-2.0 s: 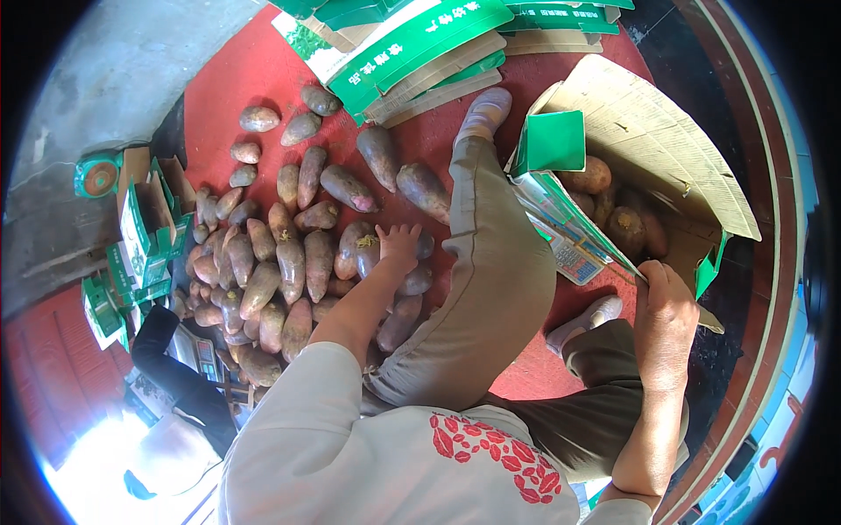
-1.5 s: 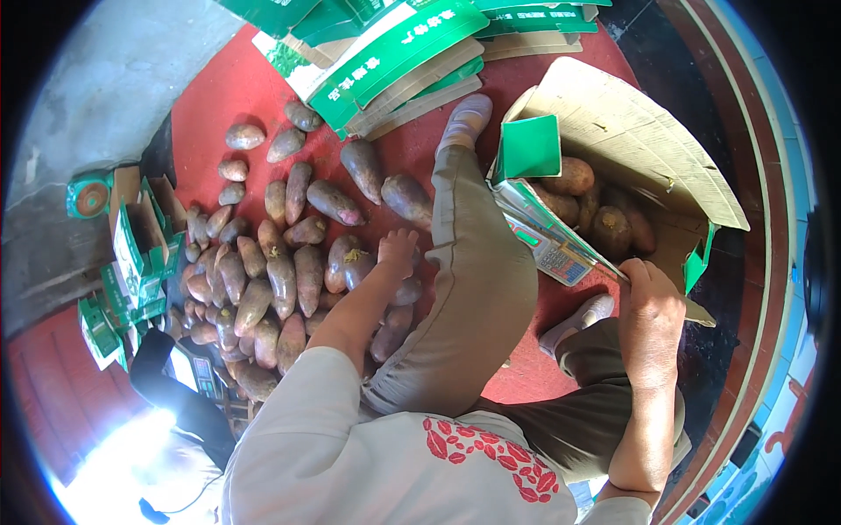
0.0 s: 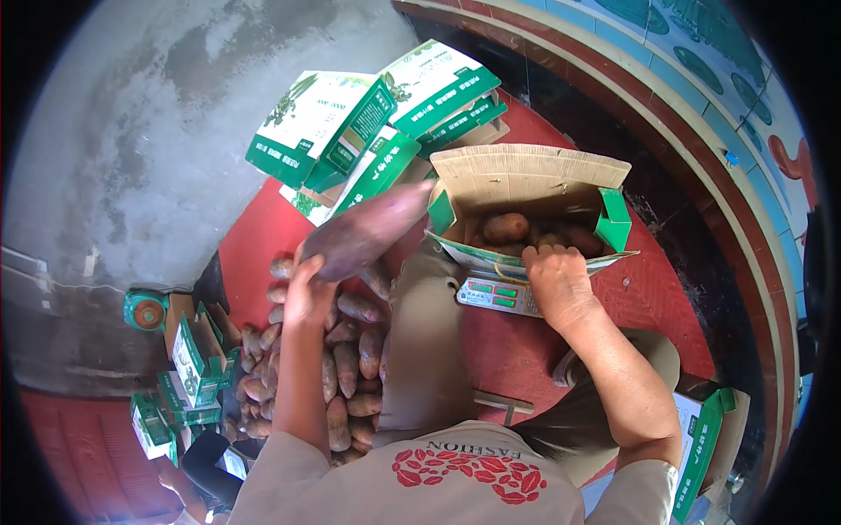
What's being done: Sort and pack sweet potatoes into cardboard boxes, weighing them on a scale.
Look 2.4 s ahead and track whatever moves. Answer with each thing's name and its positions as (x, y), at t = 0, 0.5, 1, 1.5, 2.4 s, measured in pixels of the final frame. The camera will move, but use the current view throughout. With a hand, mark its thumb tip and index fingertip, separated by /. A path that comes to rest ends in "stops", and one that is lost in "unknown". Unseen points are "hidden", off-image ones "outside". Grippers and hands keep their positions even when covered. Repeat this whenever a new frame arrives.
long purple sweet potato: (368, 230) (530, 215) (553, 217) stops
left hand: (317, 258)/(323, 234) (534, 213)/(505, 180) (496, 202)/(482, 170) (452, 208)/(434, 189) (458, 207)/(437, 187)
right hand: (544, 272)/(539, 266) (525, 287)/(519, 253) (529, 283)/(525, 261) (526, 283)/(517, 250) unknown

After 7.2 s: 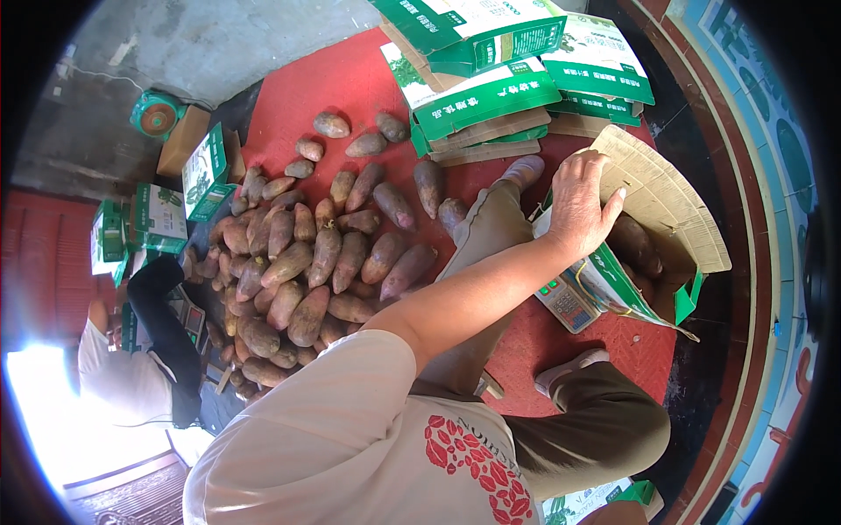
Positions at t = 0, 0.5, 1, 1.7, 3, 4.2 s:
green and white cardboard box: (628, 236) hidden hidden (653, 241) (650, 242) (622, 232)

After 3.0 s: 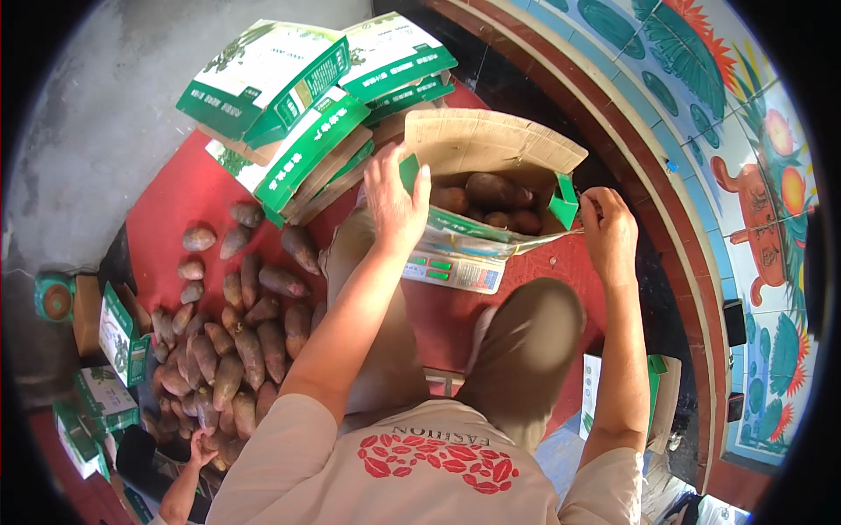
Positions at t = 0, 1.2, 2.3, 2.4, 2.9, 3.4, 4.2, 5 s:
green and white cardboard box: (489, 188) (468, 191) (586, 428) (570, 438) (564, 429) stops
green and white cardboard box: (637, 400) (637, 400) (637, 400) (637, 400) (637, 400) (625, 404) (619, 423) (621, 294)
left hand: (429, 170)/(407, 148) (440, 240)/(433, 236) (557, 430)/(552, 429) (565, 424)/(569, 421) (504, 246)/(522, 225) (360, 209)/(363, 182) (391, 197)/(393, 173) (415, 195)/(406, 172)
right hand: (589, 202)/(590, 201) (519, 157)/(514, 155) (618, 433)/(620, 436) (610, 446)/(611, 447) (636, 382)/(640, 382) (606, 348)/(614, 343) (625, 428)/(632, 429) (655, 299)/(662, 299)

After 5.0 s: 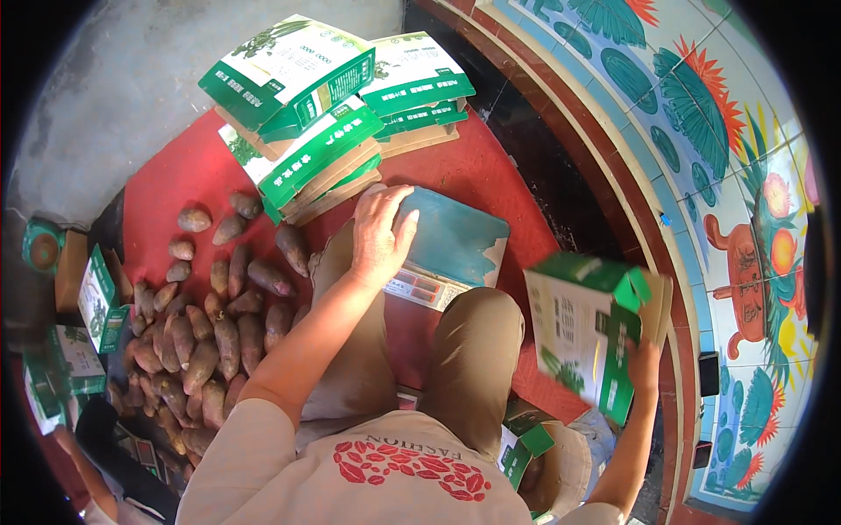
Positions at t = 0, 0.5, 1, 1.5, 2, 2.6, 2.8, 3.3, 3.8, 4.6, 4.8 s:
green and white cardboard box: (541, 459) (541, 459) (541, 459) (541, 459) (523, 474) (525, 485) (525, 490) (537, 484) stops
green and white cardboard box: (598, 335) (505, 197) (479, 203) (485, 210) (495, 211) (484, 207) (478, 203) (483, 207) (483, 205) (480, 214) (481, 214)
left hand: (417, 215)/(412, 191) (419, 221)/(414, 190) (404, 221)/(408, 183) (405, 215)/(409, 177) (404, 216)/(411, 177) (402, 221)/(407, 180) (396, 222)/(400, 181) (406, 224)/(409, 182) (414, 227)/(412, 184) (396, 212)/(386, 174) (347, 198)/(333, 172)
right hand: (631, 342)/(637, 343) (484, 204)/(477, 202) (544, 271)/(549, 251) (582, 452)/(596, 438) (485, 403)/(492, 403) (490, 458)/(496, 450) (504, 450)/(509, 446) (561, 244)/(565, 220) (522, 239)/(527, 212) (520, 254)/(526, 231) (520, 258)/(524, 235)

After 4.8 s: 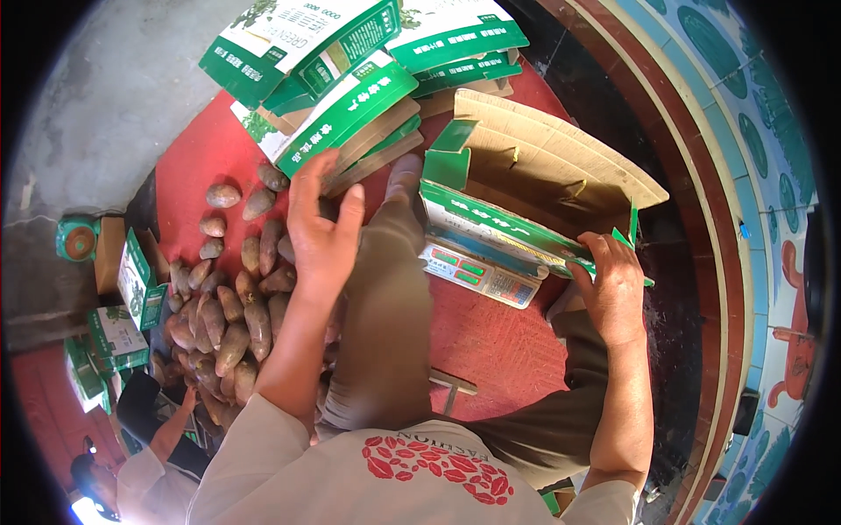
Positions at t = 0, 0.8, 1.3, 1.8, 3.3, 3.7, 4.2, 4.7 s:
green and white cardboard box: (539, 194) (525, 193) (524, 182) (539, 184) (560, 201) (552, 188) (538, 200) (533, 197)
left hand: (358, 190)/(338, 157) (365, 297)/(349, 269) (387, 278)/(402, 262) (357, 273)/(351, 251) (519, 202)/(519, 200) (504, 163)/(502, 162) (325, 259)/(321, 250) (352, 316)/(338, 286)
right hand: (580, 267)/(589, 240) (574, 260)/(576, 236) (566, 257)/(568, 224) (560, 252)/(562, 225) (545, 243)/(539, 235) (544, 237)/(537, 231) (553, 240)/(559, 234) (564, 245)/(568, 240)

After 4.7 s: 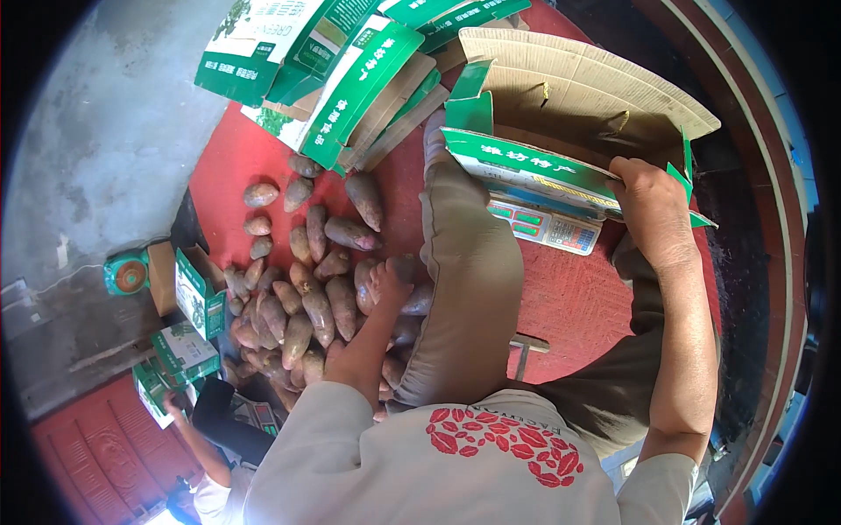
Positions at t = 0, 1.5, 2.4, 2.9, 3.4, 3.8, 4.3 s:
green and white cardboard box: (576, 134) (580, 129) (586, 130) (597, 123) (595, 122) (592, 124) (575, 131)
large sweet potato with a yellow scar: (397, 278) (363, 248) (372, 105) (549, 113) (528, 124) (548, 137) (548, 137)
left hand: (412, 287)/(393, 260) (383, 247)/(356, 231) (296, 166)/(279, 113) (517, 116)/(491, 59) (520, 146)/(521, 98) (532, 119)/(536, 82) (376, 222)/(369, 206)
right hand: (619, 183)/(622, 177) (617, 195)/(611, 191) (589, 206)/(588, 196) (581, 197)/(582, 191) (584, 187)/(582, 183) (591, 185)/(590, 183) (616, 186)/(610, 184)

